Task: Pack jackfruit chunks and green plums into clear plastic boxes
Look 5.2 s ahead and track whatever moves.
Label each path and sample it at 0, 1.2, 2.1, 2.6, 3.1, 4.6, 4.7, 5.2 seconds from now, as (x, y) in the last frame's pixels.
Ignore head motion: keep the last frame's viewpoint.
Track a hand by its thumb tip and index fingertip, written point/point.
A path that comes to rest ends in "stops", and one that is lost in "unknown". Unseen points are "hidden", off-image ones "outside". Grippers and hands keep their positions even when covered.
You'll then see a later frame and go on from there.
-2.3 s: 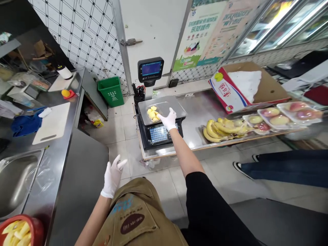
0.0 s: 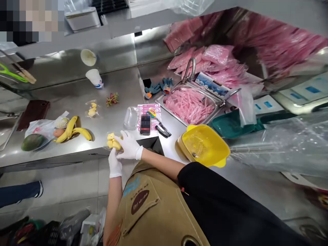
clear plastic box of jackfruit: (114, 142) (115, 134) (112, 134) (112, 135) (113, 134) (110, 133) (110, 133) (107, 132)
left hand: (114, 148)/(116, 144) (114, 138)/(116, 136) (102, 146)/(104, 145) (108, 124)/(109, 128) (109, 126)/(111, 130) (102, 128)/(104, 130) (102, 128)/(104, 131) (99, 128)/(101, 131)

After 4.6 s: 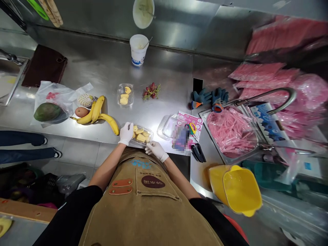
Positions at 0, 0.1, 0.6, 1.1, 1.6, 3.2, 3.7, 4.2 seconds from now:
clear plastic box of jackfruit: (140, 135) (141, 136) (140, 135) (137, 129) (135, 127) (134, 123) stops
left hand: (131, 124)/(132, 127) (131, 124)/(132, 127) (129, 124)/(130, 127) (123, 122)/(125, 125) (131, 128)/(125, 127) (123, 132)/(139, 135) (162, 145)/(160, 129) unknown
right hand: (144, 142)/(149, 145) (145, 139)/(150, 142) (148, 129)/(150, 132) (143, 132)/(149, 131) (141, 132)/(147, 131) (149, 132)/(149, 131) (140, 151)/(140, 129) (154, 155)/(179, 145)

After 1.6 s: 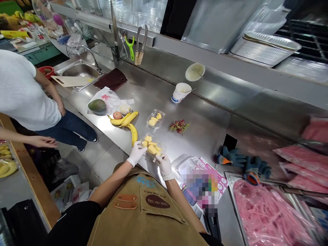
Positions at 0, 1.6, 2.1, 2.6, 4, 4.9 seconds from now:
clear plastic clamshell box: (183, 168) (183, 168) (183, 168) (183, 168) (190, 168) outside
left hand: (147, 147)/(142, 143) (145, 143)/(155, 155) (174, 177)/(176, 161) unknown
right hand: (155, 154)/(161, 158) (163, 159)/(163, 158) (152, 168)/(161, 149) (161, 181)/(191, 188) outside outside

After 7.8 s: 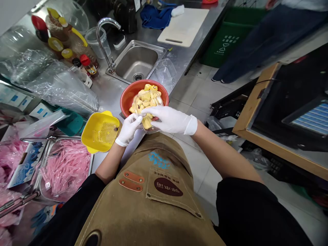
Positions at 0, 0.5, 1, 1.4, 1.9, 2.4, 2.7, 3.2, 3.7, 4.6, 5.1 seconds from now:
clear plastic clamshell box: (147, 111) (107, 109) (112, 109) (133, 112) (133, 113) (131, 111) (122, 114) (108, 114) (114, 115) (126, 111) (125, 110)
yellow jackfruit chunk: (147, 122) (112, 117) (118, 117) (140, 123) (135, 122) (131, 122) (129, 121) (116, 122) (121, 123) (133, 120) (131, 118)
yellow jackfruit chunk: hidden hidden (136, 97) (134, 111) (134, 115) (131, 117) (119, 117) (105, 119) (111, 119) (123, 115) (122, 113)
left hand: (142, 116)/(137, 122) (101, 114)/(105, 114) (109, 114)/(111, 117) (133, 120)/(131, 126) (138, 122)/(134, 128) (134, 123)/(132, 129) (119, 123)/(119, 128) (104, 123)/(107, 120) (110, 123)/(113, 124) (127, 120)/(126, 127) (124, 118)/(124, 124)
right hand: (152, 121)/(142, 116) (136, 110)/(133, 108) (134, 99)/(133, 97) (134, 111)/(136, 106) (135, 115)/(134, 113) (131, 118)/(129, 115) (155, 88)/(149, 84) (135, 116)/(135, 116) (134, 113)/(133, 111) (138, 112)/(137, 111) (137, 112)/(134, 113)

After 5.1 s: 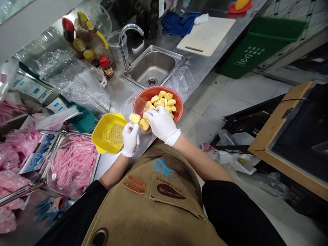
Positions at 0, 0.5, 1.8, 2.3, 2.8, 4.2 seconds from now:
clear plastic clamshell box: (138, 115) (140, 118) (127, 116) (128, 117) (141, 116) (149, 120)
yellow jackfruit chunk: (144, 124) (143, 128) (131, 126) (132, 127) (142, 125) (151, 130)
yellow jackfruit chunk: (135, 118) (136, 120) (122, 119) (123, 120) (135, 117) (145, 120)
yellow jackfruit chunk: (147, 117) (149, 123) (137, 120) (138, 121) (149, 121) hidden
yellow jackfruit chunk: hidden hidden hidden hidden (156, 101) (152, 114)
left hand: (138, 124)/(135, 129) (135, 124)/(133, 131) (121, 124)/(121, 128) (123, 124)/(122, 128) (134, 122)/(132, 128) (144, 126)/(140, 130)
right hand: (150, 119)/(146, 119) (153, 122)/(145, 116) (143, 120)/(144, 118) (146, 121)/(146, 120) (157, 97)/(155, 93) (153, 118)/(149, 113)

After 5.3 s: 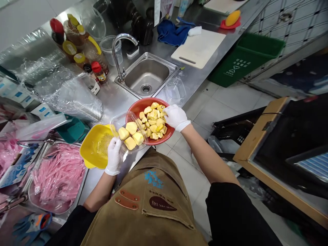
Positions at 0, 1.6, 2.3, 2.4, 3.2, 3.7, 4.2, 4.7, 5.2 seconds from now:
clear plastic clamshell box: (129, 133) hidden (172, 144) (169, 145) (137, 139) (135, 137) (142, 134) (173, 140) (312, 211)
yellow jackfruit chunk: (130, 143) hidden (168, 155) (165, 155) (135, 151) (135, 149) (141, 145) (169, 151) (290, 219)
yellow jackfruit chunk: (124, 133) hidden (166, 141) (163, 142) (131, 139) (130, 139) (136, 134) (166, 137) (300, 199)
yellow jackfruit chunk: (138, 138) hidden (181, 155) (176, 156) (144, 146) (143, 145) (148, 140) (179, 150) (317, 234)
yellow jackfruit chunk: (132, 128) hidden (178, 140) (175, 141) (139, 135) (138, 134) (143, 130) hidden hidden
yellow jackfruit chunk: hidden (170, 130) (168, 130) (165, 131) (130, 130) (128, 129) (134, 125) (168, 126) (325, 188)
yellow jackfruit chunk: hidden hidden hidden hidden hidden (144, 109) (148, 124) (180, 129) outside
right hand: (166, 115)/(163, 112) (173, 132)/(168, 126) (188, 121)/(182, 116) (189, 115)/(183, 111) (142, 119)/(141, 115) (143, 110)/(141, 106) (145, 126)/(138, 117) (178, 134)/(174, 125) outside

